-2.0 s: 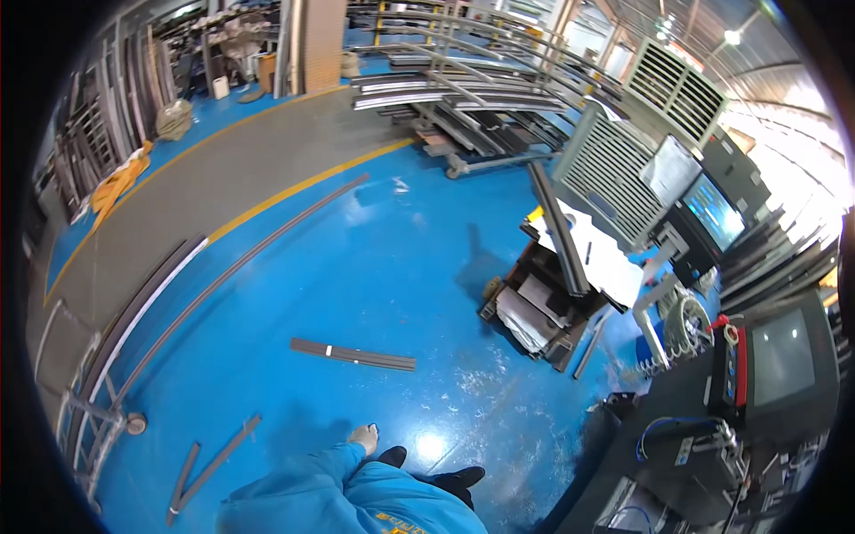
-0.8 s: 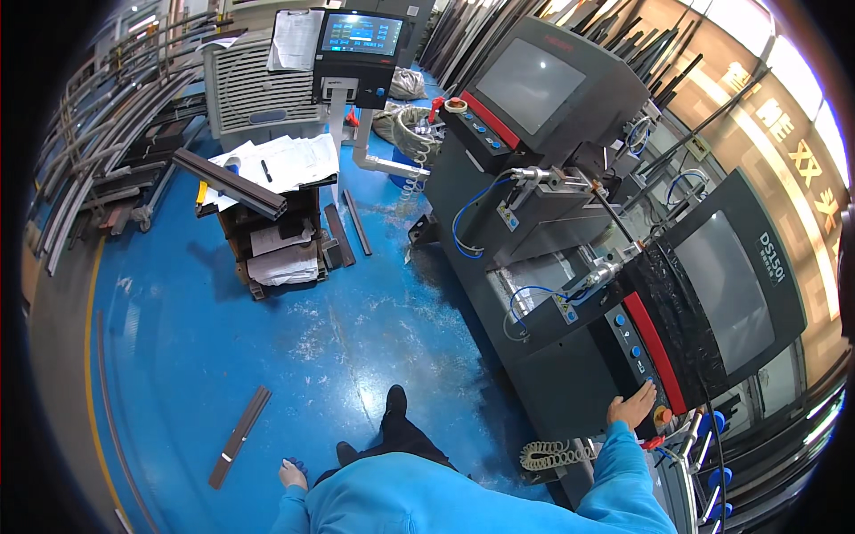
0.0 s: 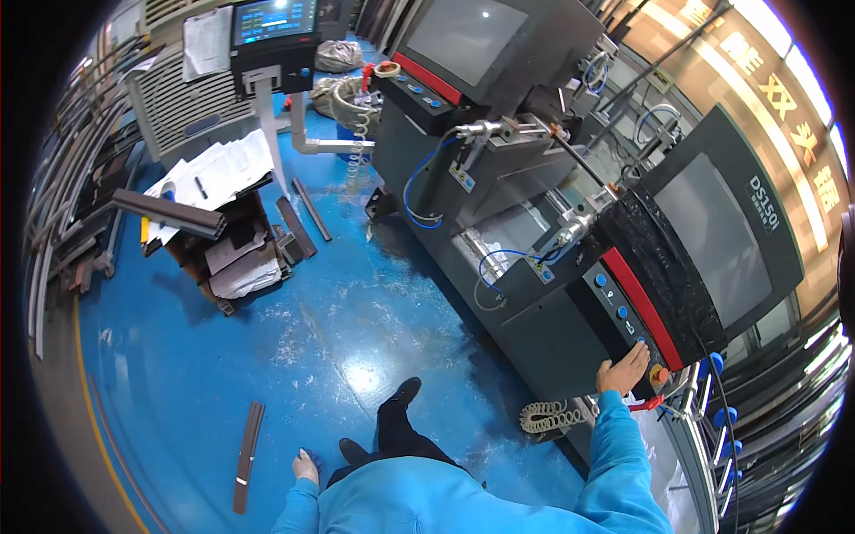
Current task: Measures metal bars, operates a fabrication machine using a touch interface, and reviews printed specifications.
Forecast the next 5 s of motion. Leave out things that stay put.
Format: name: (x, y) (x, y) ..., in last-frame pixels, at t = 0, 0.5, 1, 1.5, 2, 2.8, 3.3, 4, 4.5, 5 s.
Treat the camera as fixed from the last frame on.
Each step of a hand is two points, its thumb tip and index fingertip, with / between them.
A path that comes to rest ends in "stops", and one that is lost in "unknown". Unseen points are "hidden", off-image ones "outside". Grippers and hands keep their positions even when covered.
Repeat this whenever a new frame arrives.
short dark metal profile bar: (583, 160) (583, 160) (583, 160) (578, 159) (577, 172) (558, 185) (557, 189) (530, 166) stops
long dark metal profile bar: hidden hidden hidden hidden (698, 285) (671, 315) (671, 284) (603, 182) (588, 175) (591, 168)
left hand: (299, 448)/(309, 451) (406, 328)/(409, 329) (557, 194)/(557, 185) (559, 162)/(573, 151) (554, 149)/(561, 144) (523, 168)/(536, 157) (535, 187)/(545, 177) (501, 103)/(500, 96) (506, 104)/(504, 97) (550, 148)/(559, 142)
right hand: (614, 365)/(642, 343) (609, 370)/(641, 350) (608, 376)/(637, 356) (622, 366)/(641, 359) (683, 329)/(690, 325) (676, 326)/(679, 315) (669, 294)/(671, 285) (598, 193)/(603, 187) (580, 185)/(583, 172) (575, 172)/(580, 160)

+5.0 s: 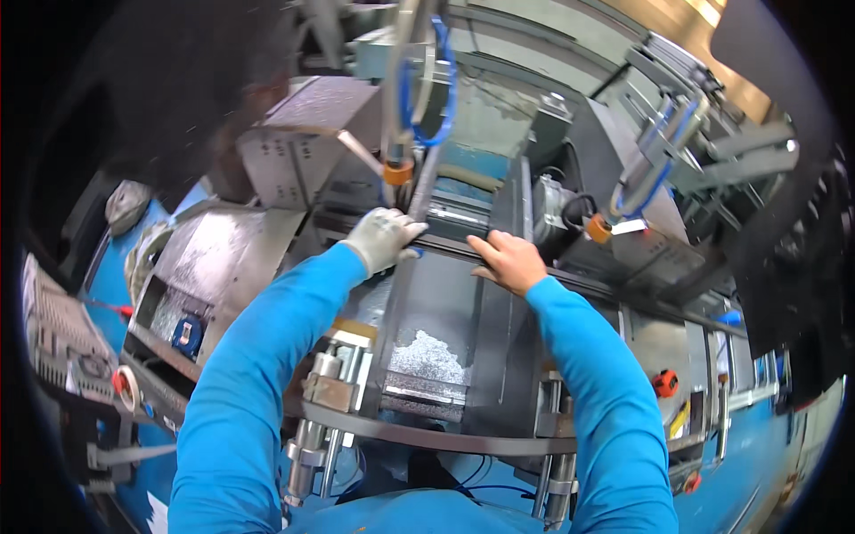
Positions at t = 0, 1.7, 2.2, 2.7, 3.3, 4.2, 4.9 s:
long dark metal profile bar: (508, 259) (536, 264) (513, 262) (511, 260) (499, 259) (493, 258) (492, 255)
left hand: (408, 255)/(416, 228) (418, 253)/(426, 232) (413, 262)/(427, 237) (439, 250)/(436, 233) (438, 255)/(436, 238) (306, 223)/(309, 222) (311, 219)/(316, 222)

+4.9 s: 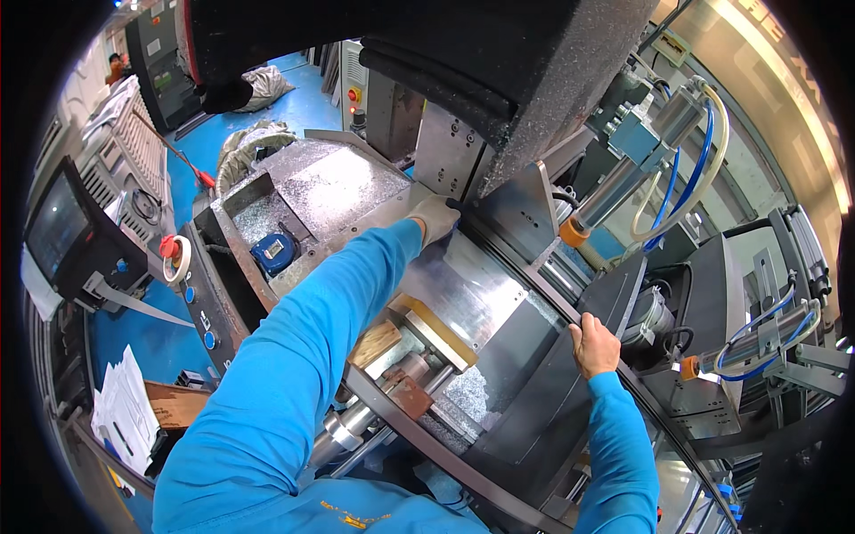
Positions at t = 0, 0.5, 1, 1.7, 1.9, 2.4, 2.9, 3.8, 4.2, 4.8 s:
long dark metal profile bar: (594, 340) (597, 345) (606, 338) (617, 340) (608, 337) (605, 338) (604, 337) (600, 333) stops
left hand: (452, 213)/(454, 218) (462, 203)/(464, 203) (183, 240)/(180, 181) (174, 380)/(169, 360) (177, 375)/(175, 354) (181, 373)/(178, 352) (171, 359)/(167, 334) (174, 351)/(173, 327) (169, 352)/(166, 327) (169, 337)/(164, 311)
right hand: (574, 327)/(587, 323) (575, 331)/(588, 325) (590, 334)/(598, 324) (604, 336)/(611, 325) (592, 330)/(601, 314) (590, 326)/(599, 316) (584, 325)/(596, 321) (578, 323)/(591, 321) stops

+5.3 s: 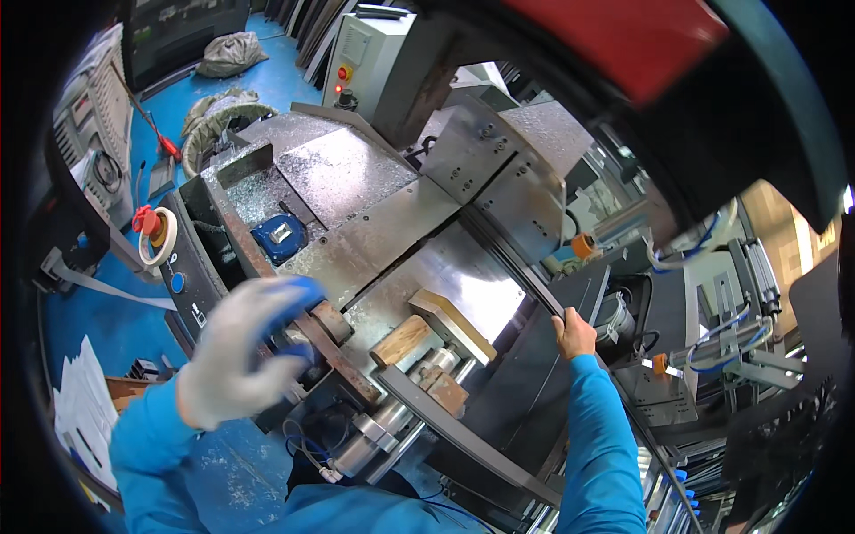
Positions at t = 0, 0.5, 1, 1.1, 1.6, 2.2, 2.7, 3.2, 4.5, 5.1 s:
short dark metal profile bar: (464, 439) (464, 439) (464, 439) (464, 439) (464, 439) (464, 439) (464, 439) (464, 439) (554, 523) outside
long dark metal profile bar: (577, 332) (581, 342) (591, 356) (595, 356) (600, 369) (617, 390) (614, 388) (610, 381) (570, 334) (570, 334)
left hand: (292, 349)/(316, 293) (545, 304)/(544, 299) (545, 303)/(539, 302) (545, 302)/(538, 302) (568, 327)/(572, 322) (562, 326)/(570, 319) (561, 331)/(563, 320) (563, 332)/(564, 321) outside/(542, 529) outside
right hand: (556, 319)/(569, 320) (542, 318)/(553, 311) (572, 338)/(580, 330) (585, 356)/(589, 349) (586, 358)/(589, 358) outside outside outside outside outside

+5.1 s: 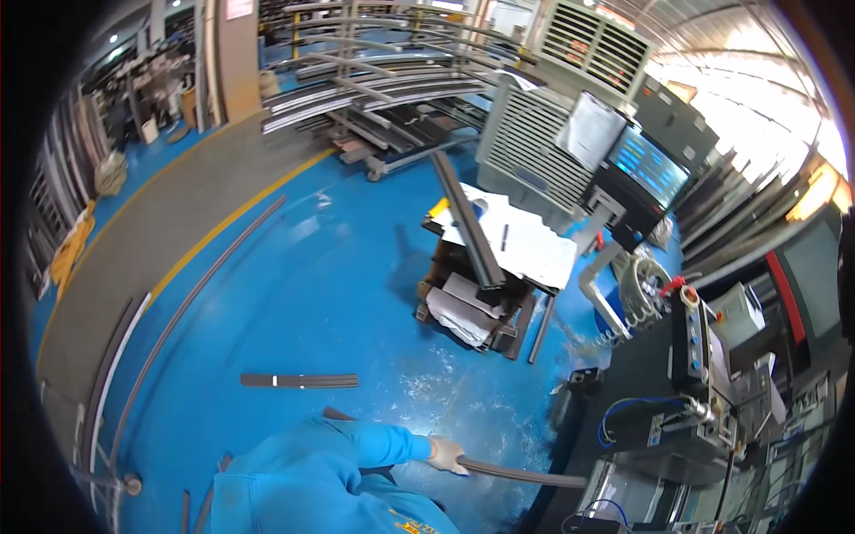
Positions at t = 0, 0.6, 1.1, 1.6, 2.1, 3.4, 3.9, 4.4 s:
short dark metal profile bar: (452, 461) (287, 459) (294, 447) (287, 450) (299, 453) (299, 456) (302, 453) (303, 444)
left hand: (465, 476)/(452, 466) (291, 470)/(278, 469) (290, 460)/(280, 458) (283, 459)/(273, 459) (293, 461)/(284, 460) stops

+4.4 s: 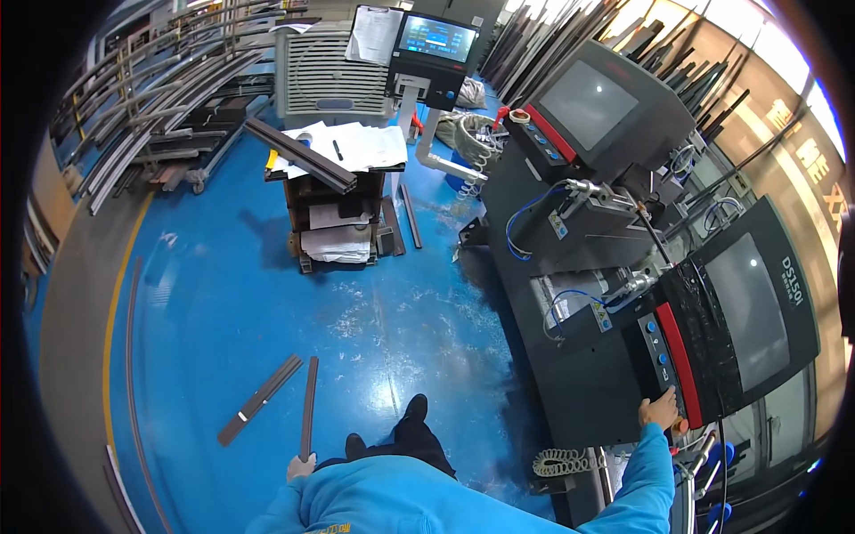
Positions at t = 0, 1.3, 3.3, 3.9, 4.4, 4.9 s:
short dark metal profile bar: (306, 443) (309, 454) (472, 315) (564, 231) (610, 234) (611, 236)
long dark metal profile bar: (655, 235) (655, 235) (655, 235) (655, 235) (655, 235) (661, 266)
left hand: (312, 456)/(305, 463) (316, 458)/(307, 465) (464, 311)/(457, 302) (587, 243)/(592, 232) (614, 238)/(616, 234) (619, 250)/(622, 244)
right hand: (651, 404)/(672, 389) (649, 386)/(667, 379) (539, 396)/(539, 399) (624, 270)/(633, 256) (654, 252)/(660, 244) (655, 264)/(659, 259)

